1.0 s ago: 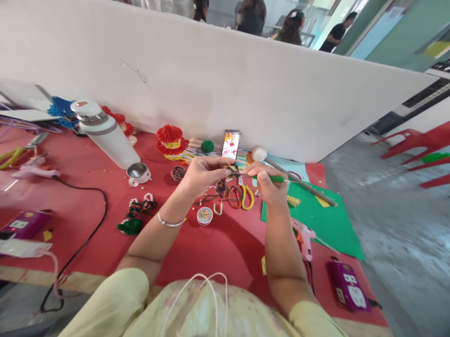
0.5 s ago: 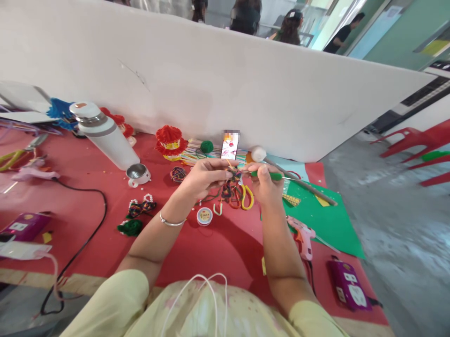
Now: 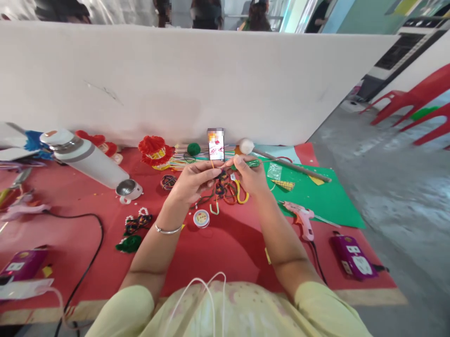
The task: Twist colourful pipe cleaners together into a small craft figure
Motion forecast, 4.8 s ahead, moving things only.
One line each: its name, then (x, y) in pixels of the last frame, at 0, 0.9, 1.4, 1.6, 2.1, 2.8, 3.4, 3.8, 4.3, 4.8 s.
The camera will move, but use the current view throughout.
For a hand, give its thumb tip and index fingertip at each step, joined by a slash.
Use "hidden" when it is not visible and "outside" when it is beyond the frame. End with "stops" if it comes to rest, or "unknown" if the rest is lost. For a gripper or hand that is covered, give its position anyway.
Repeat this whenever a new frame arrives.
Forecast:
green-handled craft tool: (249, 164) (237, 154) (236, 152) (235, 152) (234, 150) (235, 151) (237, 152) (237, 153) (239, 156) (237, 172)
multicoloured twisted craft piece: (224, 173) (216, 170) stops
left hand: (222, 171)/(224, 164) (217, 162)/(212, 161) (216, 161)/(212, 160) (215, 161)/(212, 160) (215, 161)/(212, 159) (216, 161)/(213, 161) (217, 161)/(214, 161) (218, 162)/(216, 161) (222, 164)/(218, 163) (218, 167)/(213, 152)
right hand: (232, 157)/(227, 165) (219, 166)/(218, 170) (219, 168)/(217, 168) (217, 170)/(218, 168) (220, 167)/(220, 167) (220, 165)/(221, 168) (219, 165)/(223, 168) (220, 164)/(224, 169) (222, 162)/(225, 166) (220, 169)/(217, 161)

